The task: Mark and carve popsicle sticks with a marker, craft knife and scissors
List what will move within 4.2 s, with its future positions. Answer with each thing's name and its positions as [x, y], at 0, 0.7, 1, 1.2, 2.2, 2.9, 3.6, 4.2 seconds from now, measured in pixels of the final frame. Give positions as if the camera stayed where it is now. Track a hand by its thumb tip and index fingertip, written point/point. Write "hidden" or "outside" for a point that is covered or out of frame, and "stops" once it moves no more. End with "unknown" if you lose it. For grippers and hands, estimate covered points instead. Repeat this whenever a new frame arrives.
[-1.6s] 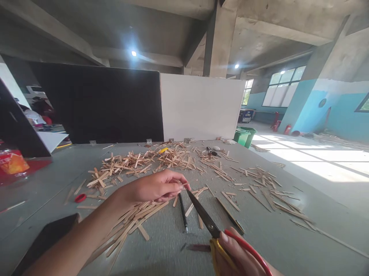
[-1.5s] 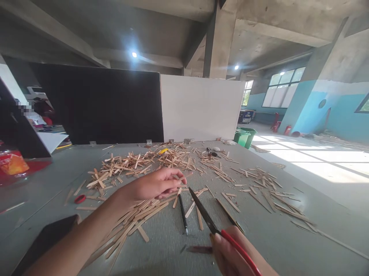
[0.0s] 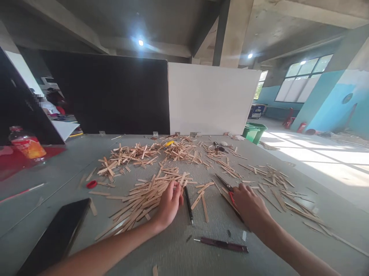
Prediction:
wooden popsicle stick: [181, 182] [187, 186] [189, 195] [186, 193] [190, 190] [196, 207] [196, 205] [200, 208]
black and gold craft knife: [235, 212] hidden hidden hidden [206, 204] [212, 205] stops
left hand: [184, 184]/[182, 193] [189, 190]/[186, 193] [193, 196]/[186, 200] [191, 193]/[185, 197] [193, 196]/[193, 193] [198, 205]/[197, 214] [199, 204]/[197, 211] [196, 210]/[201, 207]

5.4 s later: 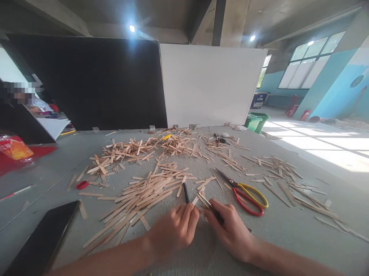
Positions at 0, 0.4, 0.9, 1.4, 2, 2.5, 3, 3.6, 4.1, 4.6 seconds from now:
wooden popsicle stick: [201, 212] [199, 213] [202, 200] [204, 200] [203, 204] [201, 208] [199, 211] [186, 191] [180, 202] [178, 216]
black and gold craft knife: [212, 209] [211, 211] [218, 200] [218, 200] [216, 202] [215, 204] [217, 204] [213, 198] [208, 203] [208, 213]
left hand: [193, 214]/[196, 209] [189, 209]/[194, 212] [196, 201]/[197, 206] [195, 210]/[204, 206] [198, 211]/[203, 213] [199, 213]/[200, 220] [194, 204]/[193, 214] [191, 193]/[196, 195] [185, 183]/[188, 191] [186, 194]/[188, 195]
right hand: [203, 211]/[212, 223] [204, 212]/[211, 225] [210, 200]/[205, 202] [211, 200]/[204, 200] [209, 202]/[204, 206] [208, 204]/[204, 210] [209, 204]/[204, 209] [214, 202]/[207, 192] [208, 207]/[199, 199] [206, 215]/[196, 211]

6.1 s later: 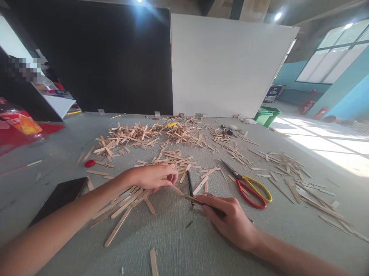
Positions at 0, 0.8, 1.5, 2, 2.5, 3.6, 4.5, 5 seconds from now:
wooden popsicle stick: [178, 190] [183, 223] [182, 225] [183, 227] [186, 223] [182, 223] [181, 223] [190, 158]
black and gold craft knife: [206, 205] [202, 216] [199, 216] [200, 217] [200, 215] [202, 216] [203, 215] [219, 188]
left hand: [173, 186]/[173, 190] [185, 212]/[178, 214] [184, 214]/[177, 213] [184, 214]/[177, 213] [186, 211]/[178, 212] [184, 211]/[177, 210] [183, 211]/[177, 211] [187, 162]/[184, 169]
right hand: [204, 207]/[194, 200] [201, 215]/[188, 211] [202, 218]/[190, 216] [202, 218]/[190, 216] [201, 215]/[190, 217] [204, 217]/[192, 216] [205, 217]/[194, 214] [219, 191]/[212, 184]

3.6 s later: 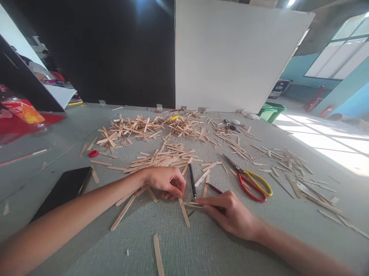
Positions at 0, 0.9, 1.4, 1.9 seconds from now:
wooden popsicle stick: [184, 212] [183, 212] [193, 150] [197, 151]
black and gold craft knife: [203, 206] [204, 205] [220, 180] [217, 181]
left hand: [186, 201]/[178, 200] [185, 201]/[179, 201] [190, 154]/[187, 160] [200, 170]/[201, 171]
right hand: [205, 207]/[193, 205] [206, 207]/[195, 204] [220, 183]/[214, 177] [218, 183]/[212, 177]

